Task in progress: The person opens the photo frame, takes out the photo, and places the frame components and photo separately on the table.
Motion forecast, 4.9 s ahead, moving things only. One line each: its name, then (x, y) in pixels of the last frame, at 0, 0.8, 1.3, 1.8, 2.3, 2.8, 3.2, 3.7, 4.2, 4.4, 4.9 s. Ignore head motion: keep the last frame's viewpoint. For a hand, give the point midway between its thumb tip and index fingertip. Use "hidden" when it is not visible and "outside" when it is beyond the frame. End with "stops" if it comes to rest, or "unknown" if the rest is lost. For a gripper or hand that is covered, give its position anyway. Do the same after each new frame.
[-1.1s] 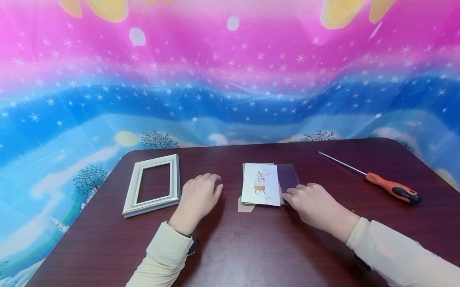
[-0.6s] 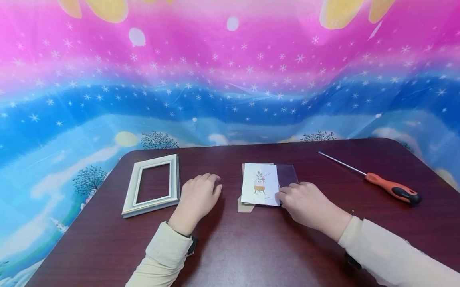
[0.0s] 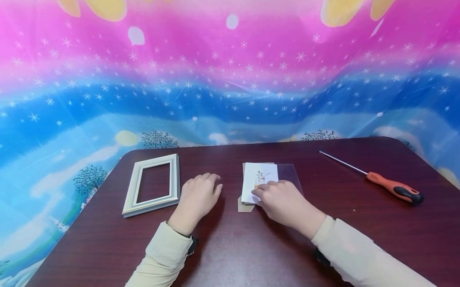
white photo print with plant illustration: (260, 183) (260, 182) (261, 181) (260, 180) (253, 173) (247, 169) (252, 164) (265, 159) (277, 157) (277, 159) (269, 168)
right hand: (259, 197) (250, 199) (255, 200) (255, 200) (247, 184) (251, 167) (260, 160) (279, 147) (291, 144) (290, 150) (278, 171)

